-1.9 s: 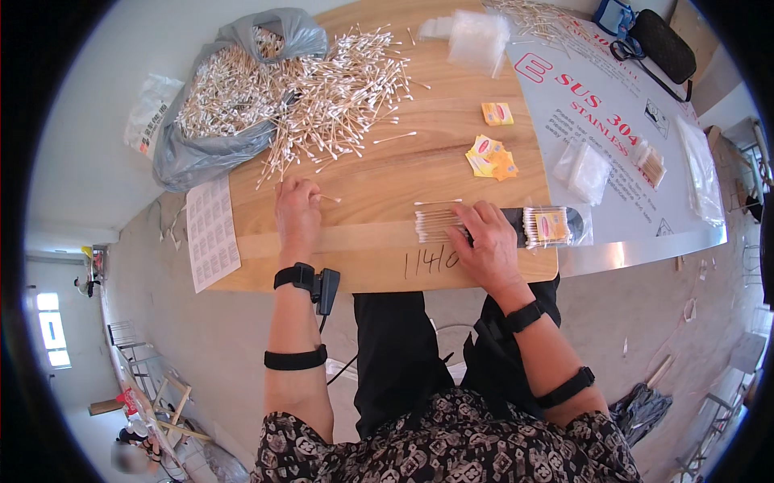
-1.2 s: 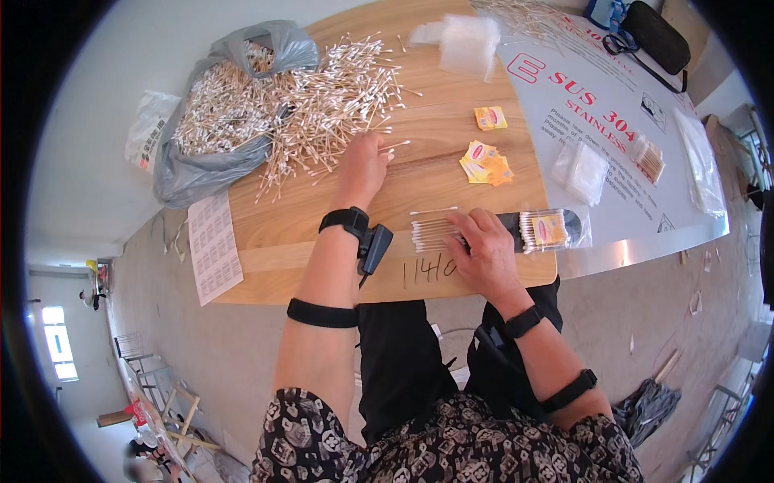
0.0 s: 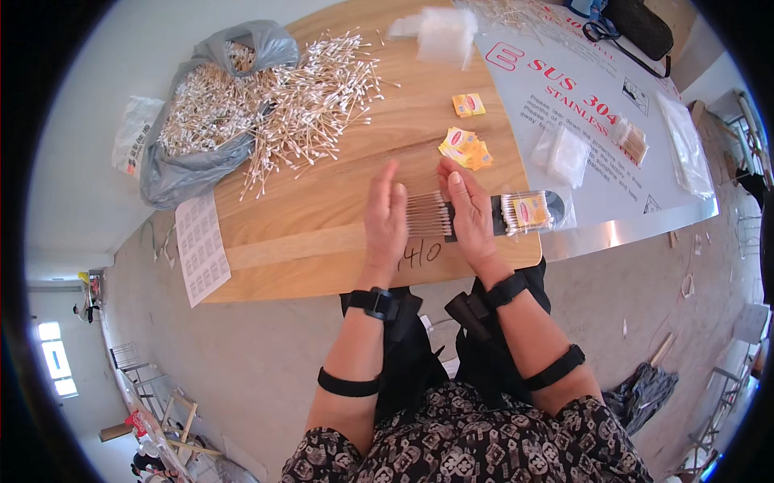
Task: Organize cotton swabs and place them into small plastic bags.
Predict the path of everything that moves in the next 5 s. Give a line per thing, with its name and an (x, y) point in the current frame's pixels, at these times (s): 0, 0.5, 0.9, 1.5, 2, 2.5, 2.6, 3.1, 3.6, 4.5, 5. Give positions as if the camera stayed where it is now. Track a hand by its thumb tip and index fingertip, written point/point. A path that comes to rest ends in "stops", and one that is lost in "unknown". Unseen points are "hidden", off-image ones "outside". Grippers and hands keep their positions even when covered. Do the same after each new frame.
bunch of cotton swabs: (427, 214) (427, 222) (431, 220) (434, 226) (432, 225) (470, 217) (477, 216) (490, 212) (497, 214) hidden hidden
bunch of cotton swabs: hidden hidden hidden hidden hidden hidden hidden hidden hidden (303, 151) (381, 165)
left hand: (403, 186)/(397, 164) (399, 208)/(382, 183) (424, 226)/(406, 190) (443, 253)/(423, 208) (442, 259)/(420, 212) (474, 260)/(456, 208) (482, 259)/(464, 207) (494, 228)/(470, 188) (476, 188)/(477, 167) (325, 168)/(306, 147) (398, 213)/(384, 175)
right hand: (454, 174)/(441, 162) (465, 182)/(451, 166) (448, 213)/(449, 181) (449, 243)/(439, 208) (436, 258)/(440, 208) (515, 237)/(535, 191) (514, 238)/(533, 192) (536, 211)/(557, 183) (539, 182)/(526, 186) (487, 244)/(484, 232) (446, 220)/(444, 205)

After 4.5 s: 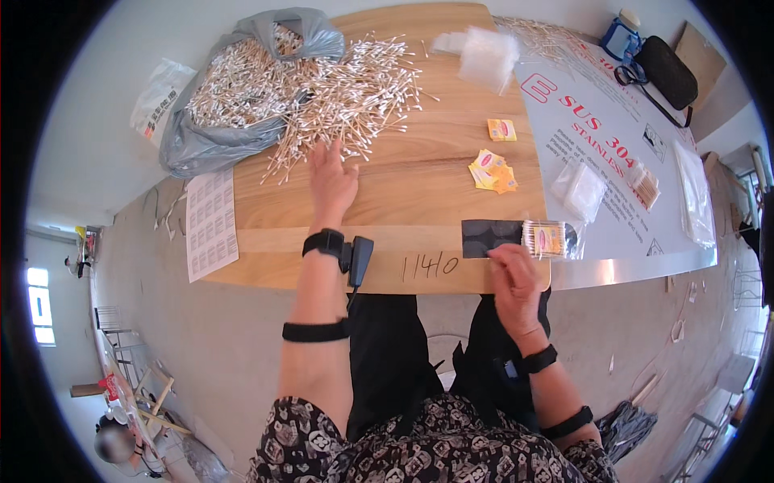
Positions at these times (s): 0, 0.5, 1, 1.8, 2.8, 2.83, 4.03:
bunch of cotton swabs: (335, 145) (411, 173) (418, 188) (427, 237) (433, 239) (435, 240) (442, 236)
left hand: (353, 166)/(338, 142) (420, 222)/(413, 183) (400, 206)/(404, 181) (413, 257)/(407, 228) (424, 249)/(424, 235) (426, 249)/(426, 235) (427, 247)/(426, 222)
right hand: (502, 265)/(501, 252) (466, 236)/(466, 221) (439, 220)/(440, 207) (455, 243)/(457, 234) (450, 224)/(454, 215) (447, 218)/(453, 210) (442, 195)/(453, 197)

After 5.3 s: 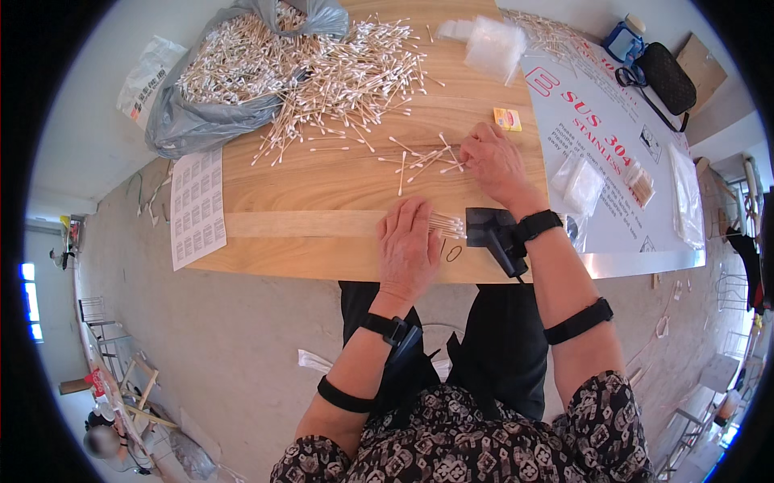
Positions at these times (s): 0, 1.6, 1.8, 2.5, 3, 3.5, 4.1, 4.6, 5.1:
left hand: (432, 236)/(428, 205) (435, 233)/(427, 203) (434, 234)/(427, 204) (399, 194)/(391, 172) (455, 258)/(446, 208) (463, 257)/(449, 204) (420, 203)/(413, 175) (452, 249)/(439, 203) (451, 259)/(437, 209)
right hand: (470, 158)/(468, 159) (460, 181)/(466, 185) (458, 181)/(463, 184) (477, 187)/(466, 174) (501, 191)/(483, 176) (501, 205)/(486, 186) (485, 196)/(475, 177) (462, 245)/(457, 214) (445, 262)/(458, 211)

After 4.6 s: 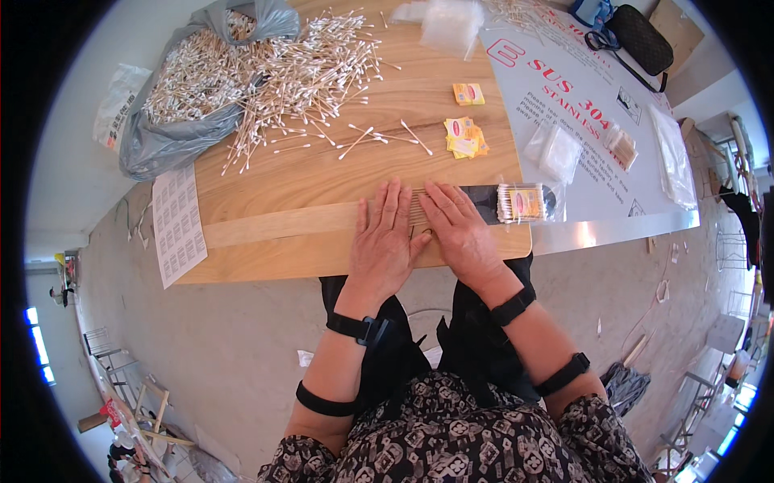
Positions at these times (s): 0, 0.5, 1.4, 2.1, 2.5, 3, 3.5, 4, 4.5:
small clear plastic bag with yellow label: (525, 203) (525, 203) (525, 203) (529, 202) (530, 202) (549, 201) (564, 197) stops
bunch of cotton swabs: (417, 211) (417, 209) (484, 203) (490, 204) hidden hidden hidden hidden hidden
left hand: (425, 233)/(405, 188) (425, 244)/(404, 195) (486, 246)/(473, 192) (481, 181)/(461, 155) (472, 189)/(462, 165) (490, 192)/(500, 174) (470, 181)/(491, 182) (472, 189)/(488, 189) (479, 181)/(497, 184)
right hand: (435, 228)/(424, 197) (419, 247)/(425, 193) (505, 221)/(523, 180) (533, 175)/(523, 173) (539, 180)/(528, 176) (527, 189)/(523, 178) (522, 189)/(520, 176) (546, 184)/(539, 176) (534, 188)/(533, 176)

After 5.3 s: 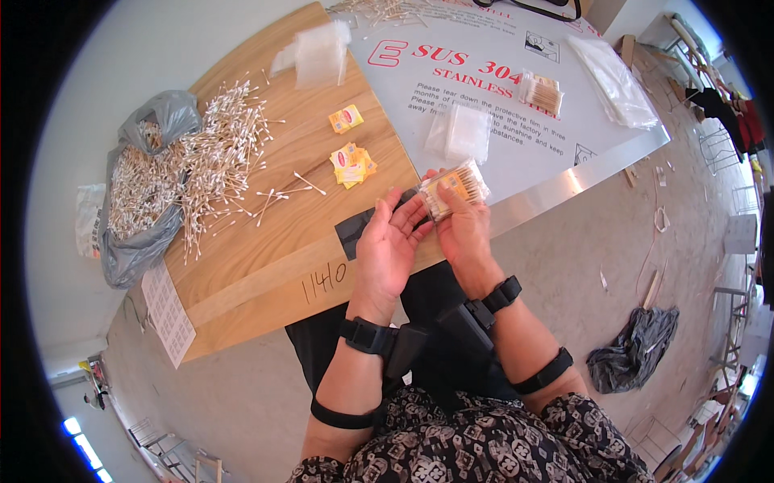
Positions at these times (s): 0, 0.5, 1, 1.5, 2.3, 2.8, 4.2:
small clear plastic bag with yellow label: (453, 190) (469, 219) (354, 254) (350, 255) (357, 257) (354, 264) (357, 269)
left hand: (379, 198)/(403, 191) (438, 239)/(446, 201) (333, 268)/(333, 253) (346, 259)/(340, 249) (347, 246)/(344, 251) (340, 257)/(337, 259) (356, 269)/(357, 261)
right hand: (442, 182)/(443, 169) (473, 198)/(463, 192) (385, 256)/(381, 266) (361, 252)/(352, 241) (361, 249)/(363, 244) (363, 253)/(368, 252) (369, 269)/(364, 259)

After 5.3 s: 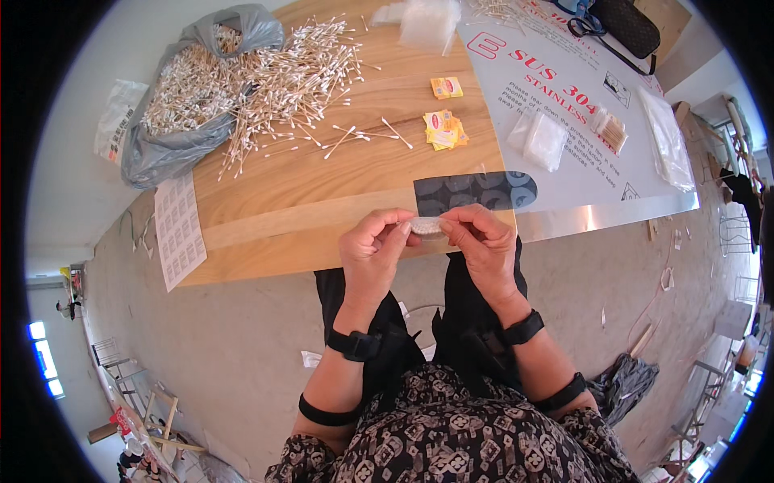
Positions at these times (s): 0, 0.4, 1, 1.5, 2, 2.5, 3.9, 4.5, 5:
small clear plastic bag with yellow label: (426, 227) (425, 225) (419, 227) (426, 229) (419, 218) (425, 218) (425, 263) (497, 189) (594, 150)
left hand: (406, 225)/(411, 217) (399, 224)/(404, 214) (399, 229)/(403, 220) (386, 229)/(392, 223) (395, 221)/(398, 214) (415, 217)/(415, 210) (430, 279)/(428, 261) (428, 253)/(418, 262) (414, 239)/(407, 245)
right hand: (443, 226)/(442, 221) (444, 223)/(444, 220) (421, 227)/(421, 213) (467, 219)/(471, 218) (442, 220)/(438, 210) (437, 218)/(440, 211) (437, 277)/(434, 272) (515, 222)/(520, 232) (573, 169)/(570, 173)

